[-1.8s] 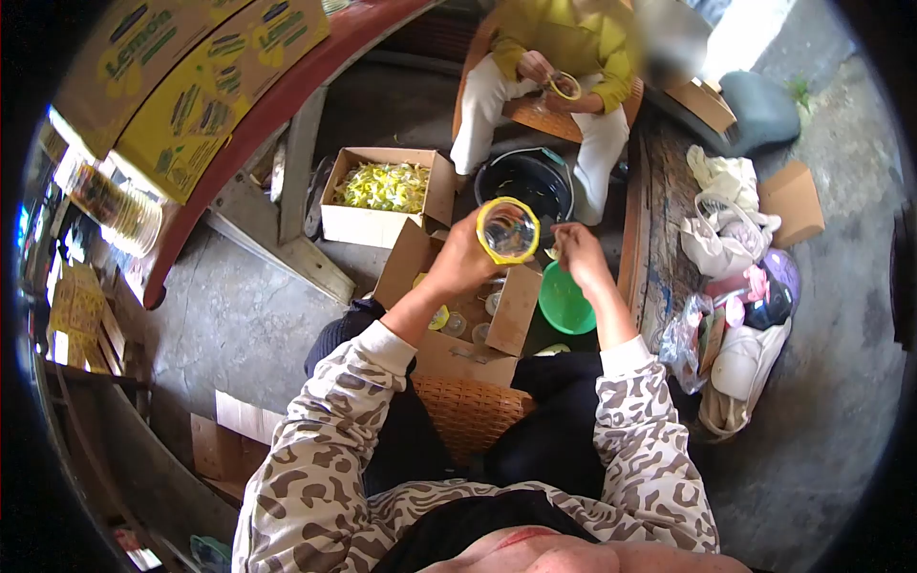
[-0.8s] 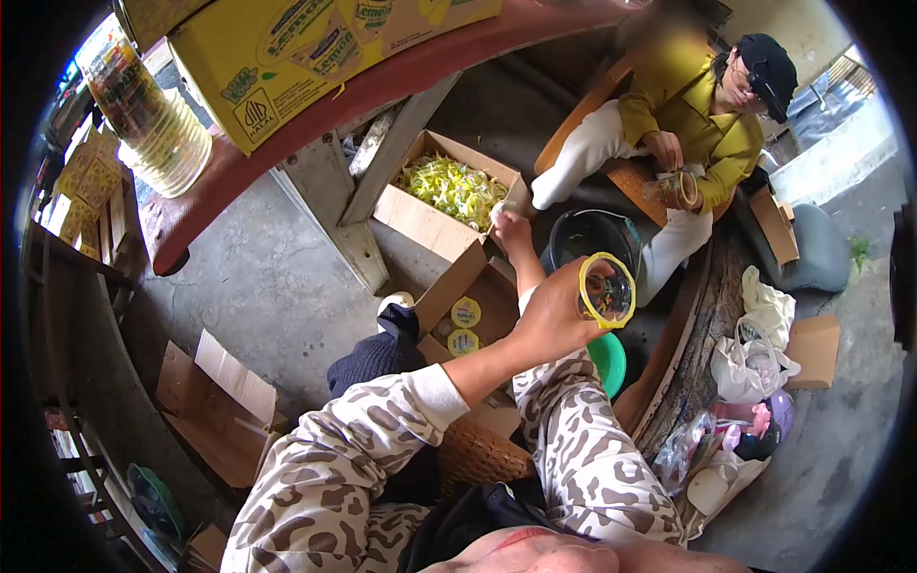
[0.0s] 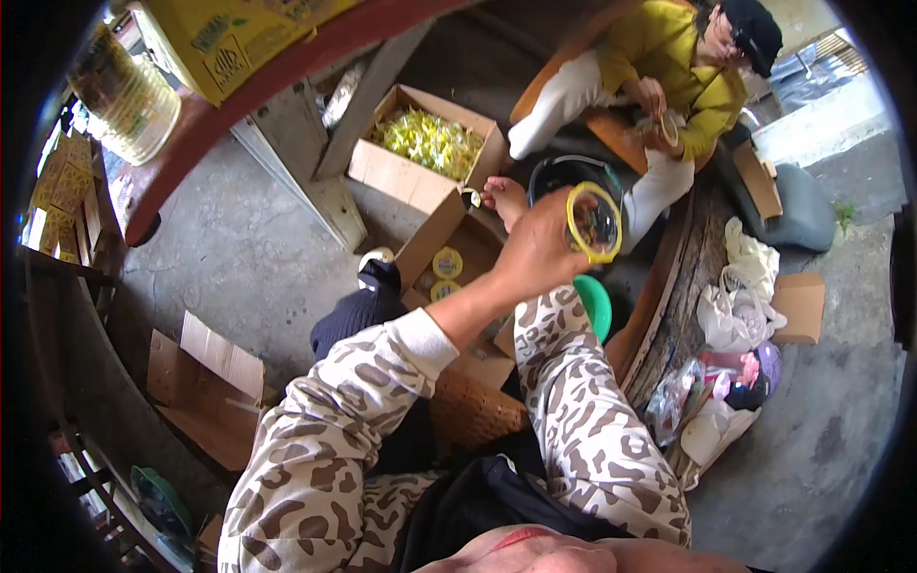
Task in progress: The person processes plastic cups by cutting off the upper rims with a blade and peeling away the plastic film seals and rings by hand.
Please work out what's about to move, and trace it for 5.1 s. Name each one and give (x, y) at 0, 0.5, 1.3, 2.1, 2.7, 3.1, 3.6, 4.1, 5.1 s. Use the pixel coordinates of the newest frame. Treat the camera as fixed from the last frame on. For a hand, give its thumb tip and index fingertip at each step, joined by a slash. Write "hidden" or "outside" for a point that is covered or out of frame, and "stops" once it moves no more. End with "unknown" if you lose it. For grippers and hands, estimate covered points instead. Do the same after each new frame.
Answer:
clear plastic cup with yellow rim: (592, 223) (549, 166) (544, 194) (557, 216) (562, 202) (551, 218) (570, 207) (566, 228) (597, 271)
flat metal blade: hidden hidden hidden (544, 297) hidden hidden hidden (588, 294) (630, 293)
left hand: (603, 256)/(592, 203) (575, 194)/(554, 153) (580, 192)/(568, 166) (576, 229)/(560, 191) (563, 217)/(554, 190) (540, 228)/(545, 206) (563, 221)/(565, 186) (560, 269)/(567, 217) (600, 299)/(602, 241)
right hand: (486, 179)/(486, 178) (502, 284)/(505, 276) (474, 324)/(474, 321) (542, 333)/(544, 329) (553, 373)/(550, 368) (556, 370)/(557, 366) (567, 371)/(564, 370) (599, 319)/(602, 309) (627, 304)/(637, 301)

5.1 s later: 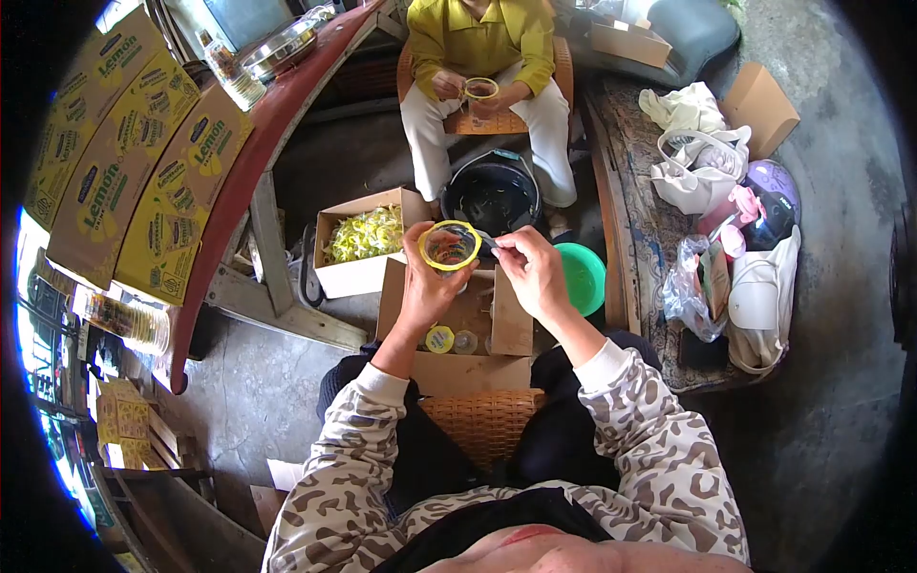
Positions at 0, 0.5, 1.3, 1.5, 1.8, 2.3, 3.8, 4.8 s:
clear plastic cup with yellow rim: (449, 248) (448, 252) (439, 267) (440, 274) (445, 261) (455, 264) (460, 265) (465, 274)
flat metal blade: (490, 242) (480, 250) (467, 264) (466, 265) (496, 259) (476, 262) (477, 259) hidden
left hand: (473, 264)/(431, 225) (464, 268)/(437, 224) (452, 286)/(442, 253) (455, 287)/(450, 258) (460, 280)/(440, 229) (460, 285)/(452, 232) (462, 263)/(461, 252) (466, 266)/(464, 257)
right hand: (498, 251)/(500, 242) (497, 257)/(492, 250) (479, 271)/(477, 264) (484, 269)/(478, 262) (492, 259)/(493, 252) (491, 266)/(488, 260) (487, 264)/(489, 259) (484, 268)/(482, 258)

